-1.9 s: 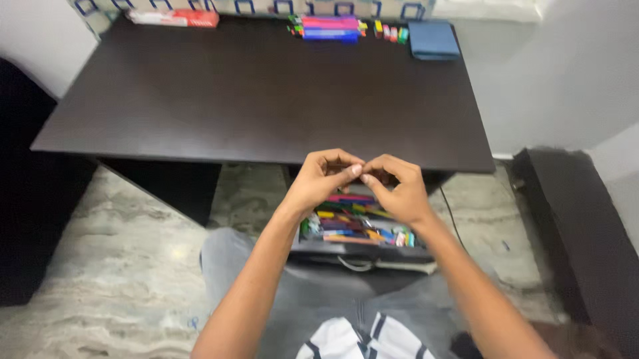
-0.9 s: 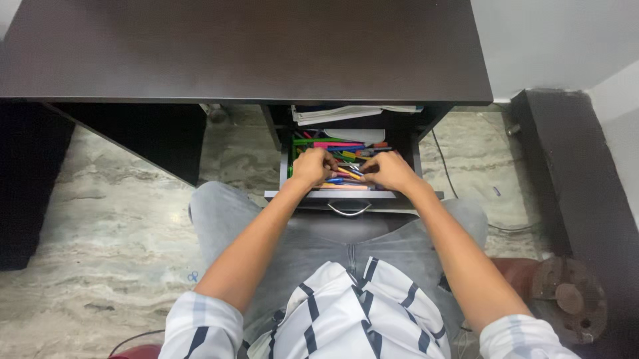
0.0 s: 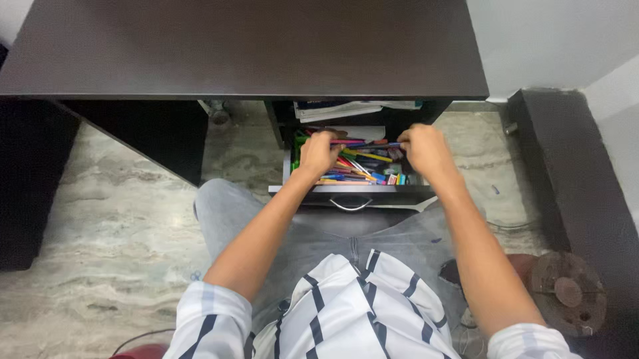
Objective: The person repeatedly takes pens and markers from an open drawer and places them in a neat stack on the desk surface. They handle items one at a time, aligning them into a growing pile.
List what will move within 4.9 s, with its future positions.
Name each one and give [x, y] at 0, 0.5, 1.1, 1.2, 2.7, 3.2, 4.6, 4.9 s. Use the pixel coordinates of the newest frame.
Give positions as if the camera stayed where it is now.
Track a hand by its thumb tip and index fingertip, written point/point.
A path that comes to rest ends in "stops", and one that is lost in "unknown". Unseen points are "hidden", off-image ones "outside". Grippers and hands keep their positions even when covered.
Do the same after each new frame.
dark pen with blue tip: [371, 146] [383, 90] [333, 15] outside outside outside stops
left hand: [343, 147]/[343, 135] [346, 95]/[345, 78] [301, 9]/[301, 2] outside outside [336, 46]/[337, 39] [341, 167]/[340, 161] [344, 168]/[343, 160]
right hand: [403, 145]/[400, 138] [427, 92]/[422, 82] [367, 21]/[365, 13] [364, 3]/outside outside [347, 38]/[345, 34] [373, 172]/[378, 169] [374, 176]/[374, 172]

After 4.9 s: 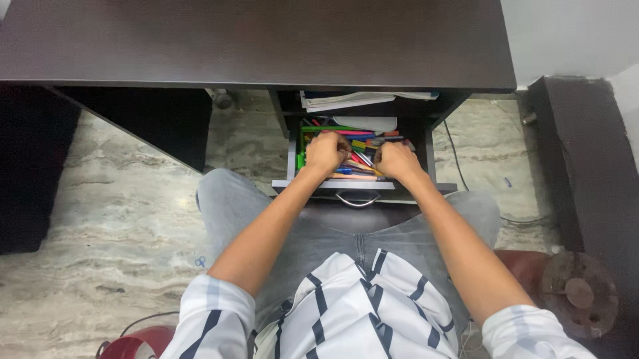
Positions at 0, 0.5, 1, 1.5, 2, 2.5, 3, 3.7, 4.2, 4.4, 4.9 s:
white pencil: [363, 159] [363, 159] [374, 140] [391, 143] [392, 42] outside outside outside outside stops
left hand: [349, 158]/[348, 150] [351, 155]/[349, 148] [347, 144]/[348, 132] [360, 139]/[360, 133] [337, 34]/[335, 34] outside outside outside outside outside [370, 117]/[368, 114]
right hand: [379, 166]/[380, 163] [383, 169]/[386, 163] [403, 157]/[401, 157] [433, 148]/[432, 144] [451, 55]/[455, 43] outside outside outside outside outside [375, 111]/[377, 110]

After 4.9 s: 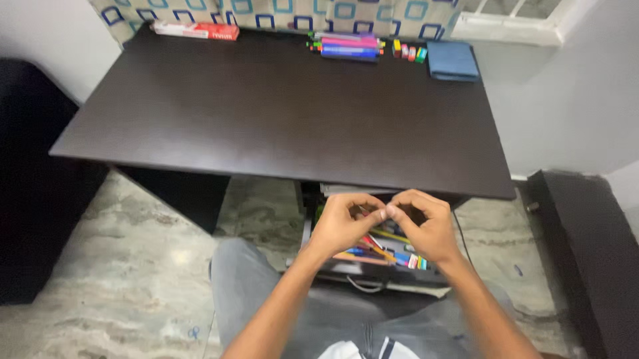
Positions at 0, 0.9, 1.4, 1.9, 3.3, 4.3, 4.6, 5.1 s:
green pen: hidden [371, 233] [358, 230] [379, 225] [358, 44] [352, 50] stops
left hand: [385, 214]/[383, 209] [349, 228]/[351, 222] [337, 226]/[344, 216] [363, 221]/[358, 211] [339, 65]/[324, 36] [334, 61]/[318, 41] [355, 97]/[356, 93] [377, 216]/[382, 209]
right hand: [390, 209]/[392, 208] [391, 242]/[390, 232] [381, 240]/[376, 230] [405, 235]/[407, 228] [375, 61]/[392, 43] [366, 59]/[387, 39] [355, 98]/[360, 68] [384, 223]/[385, 189]

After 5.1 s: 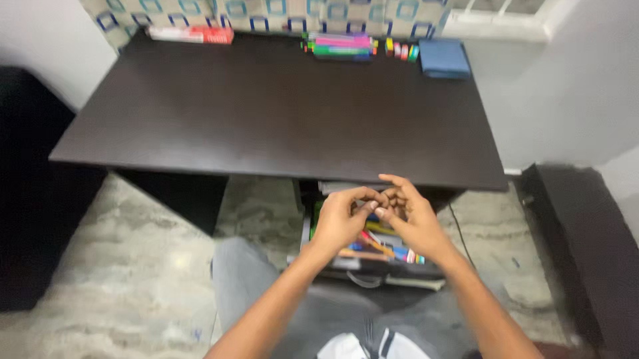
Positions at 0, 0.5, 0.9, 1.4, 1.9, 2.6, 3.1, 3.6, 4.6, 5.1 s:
white pencil: hidden [364, 231] [364, 231] [364, 231] [379, 231] [402, 143] [360, 68] [349, 35] [346, 41] [346, 41]
left hand: [372, 206]/[377, 199] [346, 224]/[348, 217] [347, 229]/[347, 223] [345, 223]/[348, 220] [347, 217]/[348, 206] [356, 138]/[353, 133] [330, 80]/[319, 62] [330, 54]/[310, 32] [321, 46]/[313, 38] [370, 179]/[373, 175]
right hand: [379, 212]/[379, 179] [396, 238]/[395, 231] [378, 238]/[382, 231] [383, 244]/[386, 240] [411, 239]/[411, 238] [452, 148]/[451, 141] [393, 84]/[401, 69] [376, 51]/[398, 27] [380, 49]/[396, 37] [384, 181]/[378, 178]

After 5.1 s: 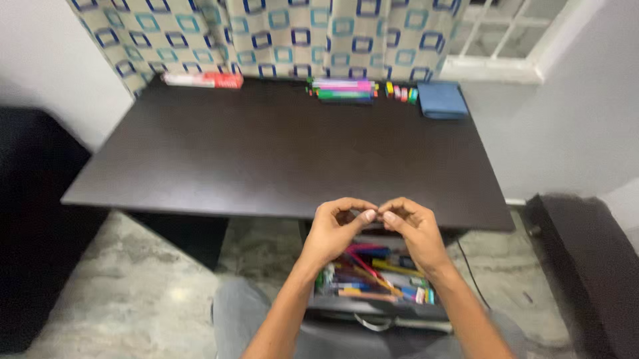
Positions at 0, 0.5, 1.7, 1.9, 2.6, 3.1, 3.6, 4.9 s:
red pencil: [364, 265] [364, 265] [364, 265] [366, 265] [399, 255] [398, 178] [372, 122] [351, 94]
left hand: [373, 214]/[375, 210] [366, 251]/[364, 245] [345, 252]/[351, 246] [347, 249]/[350, 240] [370, 243]/[365, 248] [360, 171]/[358, 172] [335, 122]/[328, 115] [348, 129]/[344, 121]
right hand: [386, 216]/[380, 212] [408, 262]/[408, 256] [388, 276]/[393, 272] [399, 276]/[400, 271] [431, 254]/[432, 250] [435, 178]/[438, 171] [405, 125]/[406, 118] [371, 131]/[370, 122]

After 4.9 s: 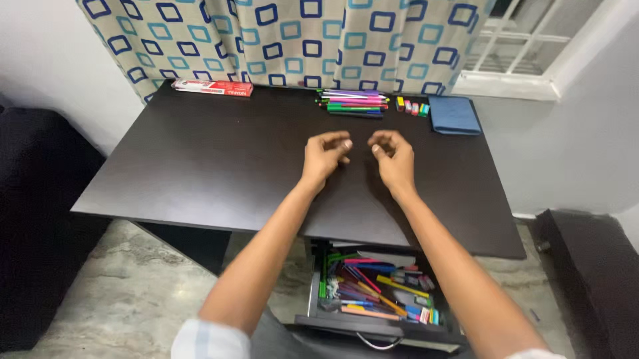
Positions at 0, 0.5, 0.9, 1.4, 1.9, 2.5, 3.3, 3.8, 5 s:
orange pen: [385, 301] [385, 301] [385, 301] [371, 299] [377, 294] [410, 281] [370, 135] [361, 95] [357, 110]
left hand: [350, 143]/[347, 134] [383, 262]/[385, 259] [360, 272]/[362, 265] [357, 281]/[359, 274] [361, 279]/[361, 274] [376, 258]/[377, 248] [343, 139]/[337, 131] [344, 115]/[331, 98] [379, 197]/[380, 192]
right hand: [374, 146]/[373, 136] [394, 262]/[389, 254] [411, 292]/[409, 284] [384, 306]/[387, 297] [391, 295]/[391, 289] [437, 272]/[431, 263] [396, 141]/[398, 135] [381, 112]/[395, 96] [383, 187]/[380, 183]

